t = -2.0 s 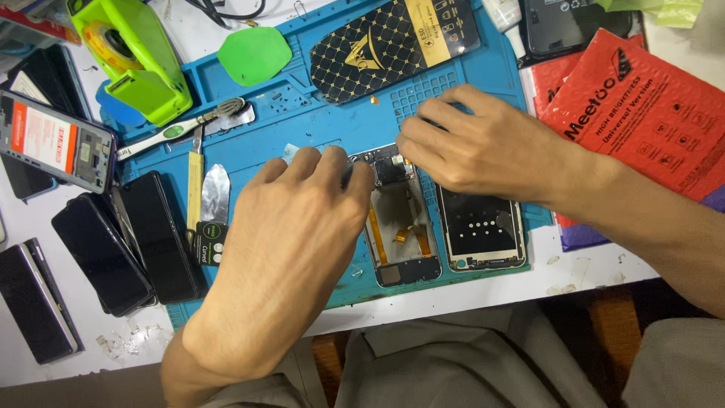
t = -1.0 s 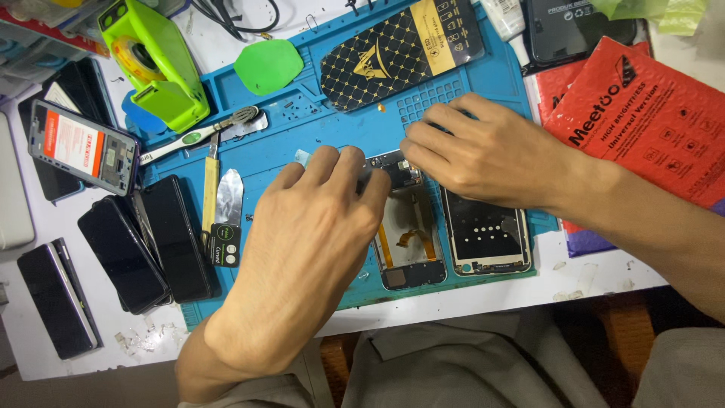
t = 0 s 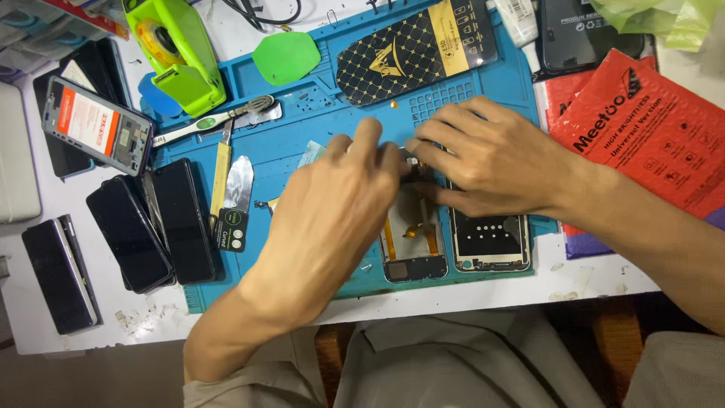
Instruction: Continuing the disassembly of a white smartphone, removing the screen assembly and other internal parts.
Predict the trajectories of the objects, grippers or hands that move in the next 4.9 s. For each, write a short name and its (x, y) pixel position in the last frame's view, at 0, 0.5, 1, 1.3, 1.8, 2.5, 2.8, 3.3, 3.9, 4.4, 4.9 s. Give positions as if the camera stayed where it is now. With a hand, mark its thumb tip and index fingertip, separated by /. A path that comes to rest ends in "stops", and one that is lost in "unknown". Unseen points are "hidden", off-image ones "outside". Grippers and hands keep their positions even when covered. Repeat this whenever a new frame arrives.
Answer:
white smartphone screen frame: (410, 218) (410, 213) (406, 216) (406, 216) (409, 217) (413, 217) (415, 219) (422, 268) (415, 236) stops
left hand: (358, 175)/(369, 182) (317, 236)/(394, 169) (344, 171)/(342, 166) (315, 192)/(347, 175) (377, 179)/(377, 174) (358, 178)/(388, 178) (375, 177)/(395, 179) (436, 176)/(437, 197) (389, 179)/(416, 172) (369, 187)/(418, 161) (369, 201)/(409, 176)
right hand: (420, 184)/(420, 146) (423, 186)/(416, 151) (409, 187)/(412, 166) (407, 175)/(426, 166) (416, 205)/(416, 144) (431, 199)/(416, 145) (425, 198)/(417, 146) (446, 169)/(429, 154) (422, 195)/(418, 147) (420, 195)/(433, 153) (423, 193)/(423, 150)

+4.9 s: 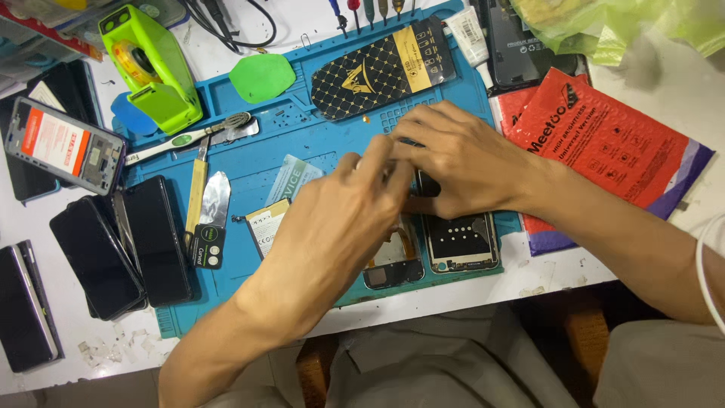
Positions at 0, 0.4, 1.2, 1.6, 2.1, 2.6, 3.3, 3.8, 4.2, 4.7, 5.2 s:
white smartphone screen frame: (391, 236) (387, 223) stops
left hand: (347, 206)/(383, 180) (355, 177)/(356, 183) (300, 189)/(332, 181) (311, 183)/(336, 177) (339, 182)/(369, 163) (352, 157)/(338, 160) (344, 157)/(331, 151) (312, 185)/(328, 186) (316, 189)/(333, 193) (342, 205)/(358, 226) (308, 200)/(325, 193)
right hand: (397, 200)/(396, 159) (395, 205)/(396, 158) (386, 201)/(389, 158) (393, 194)/(390, 157) (403, 190)/(407, 155) (394, 197)/(395, 160) (397, 178)/(401, 157) (399, 174)/(391, 153) (396, 172)/(391, 153) (398, 172)/(395, 155) (390, 159)/(396, 157)

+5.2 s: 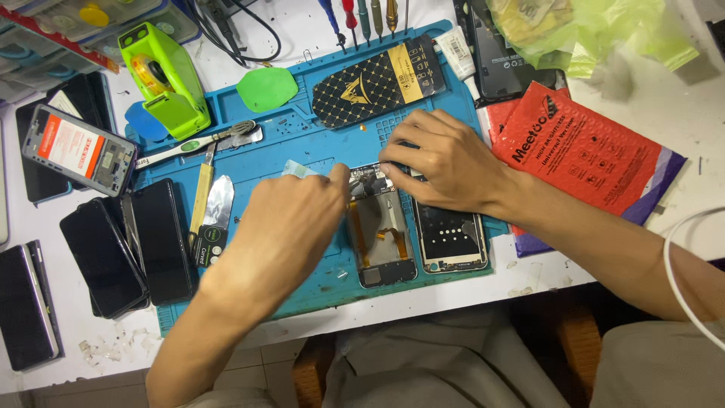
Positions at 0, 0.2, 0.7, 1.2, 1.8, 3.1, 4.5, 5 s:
silver precision screwdriver: hidden (332, 151) (314, 158) (339, 161) (322, 146) (313, 201) (285, 170) (283, 170)
small dark metal bracket strip: (362, 168) (362, 168) (362, 168) (366, 151) (330, 144) stops
phone motherboard: (368, 184) (368, 184) (368, 184) (368, 184) (368, 184) (368, 184) (368, 184) (356, 176)
left hand: (306, 202)/(323, 196) (326, 164)/(300, 166) (319, 173)/(320, 163) (341, 177)/(339, 168) (317, 163)/(309, 157) (306, 203)/(304, 202) (302, 177)/(274, 176) (333, 180)/(331, 183)
right hand: (382, 163)/(388, 162) (383, 162)/(390, 161) (381, 162)/(382, 159) (388, 182)/(388, 167) (391, 177)/(393, 176) (377, 193)/(372, 161) (377, 195)/(372, 159) (376, 175)/(383, 165)

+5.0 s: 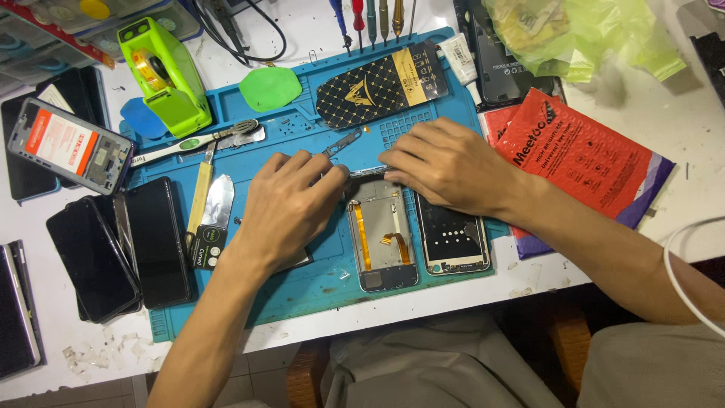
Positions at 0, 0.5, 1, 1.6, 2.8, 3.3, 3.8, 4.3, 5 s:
white smartphone screen frame: (379, 229) (380, 228) (383, 226) (382, 223) (366, 197) stops
silver precision screwdriver: (291, 169) (289, 169) (289, 169) (289, 169) (331, 224) (345, 233) hidden hidden hidden
phone motherboard: (362, 177) (327, 178) (329, 206) (328, 205) (328, 215) stops
left hand: (341, 180)/(339, 183) (313, 208)/(305, 208) (315, 233)/(308, 230) (326, 205)/(299, 206) (324, 228)/(312, 229) (339, 237)/(324, 238) (355, 251)/(362, 258) (355, 230)/(362, 253) (339, 243)/(376, 222)
right hand: (385, 176)/(391, 167) (394, 177)/(398, 165) (392, 179)/(394, 165) (389, 188)/(387, 184) (373, 167)/(374, 161) (389, 244)/(387, 190) (385, 259)/(396, 220) (391, 256)/(398, 227) (396, 257)/(410, 237)

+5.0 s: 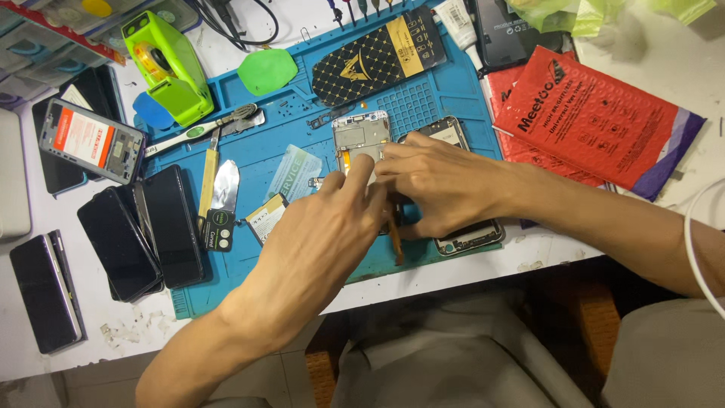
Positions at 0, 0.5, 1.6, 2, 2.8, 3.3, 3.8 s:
silver precision screwdriver: hidden hidden hidden (345, 193) (330, 209) (314, 209) hidden
left hand: (333, 218)/(369, 195) (314, 254)/(380, 204) (310, 227)/(363, 191) (337, 194)/(330, 193) (318, 208)/(309, 204) (310, 218)/(283, 226) (303, 233)/(326, 230)
right hand: (395, 232)/(409, 211) (398, 234)/(398, 202) (389, 202)/(387, 190) (382, 208)/(386, 195) (383, 243)/(392, 197) (387, 239)/(391, 202) (385, 239)/(392, 206)

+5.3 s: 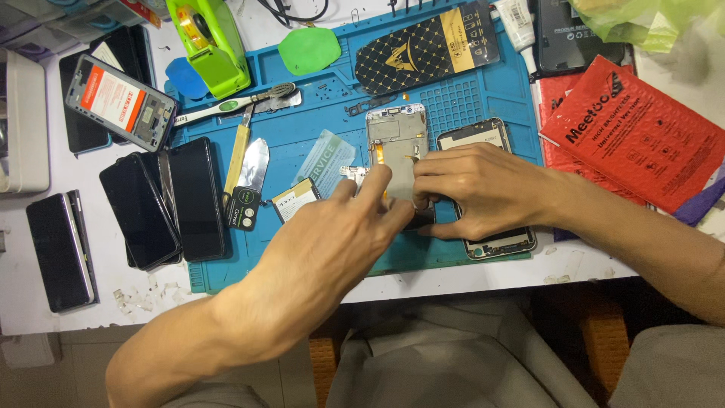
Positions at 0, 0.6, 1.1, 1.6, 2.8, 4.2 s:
left hand: (353, 233)/(389, 213) (327, 233)/(378, 199) (327, 214)/(346, 205) (361, 199)/(362, 186) (351, 214)/(364, 212) (409, 190)/(417, 199)
right hand: (422, 228)/(433, 203) (418, 233)/(431, 202) (418, 232)/(429, 202) (414, 208)/(417, 197) (426, 238)/(429, 200) (457, 204)/(452, 197)

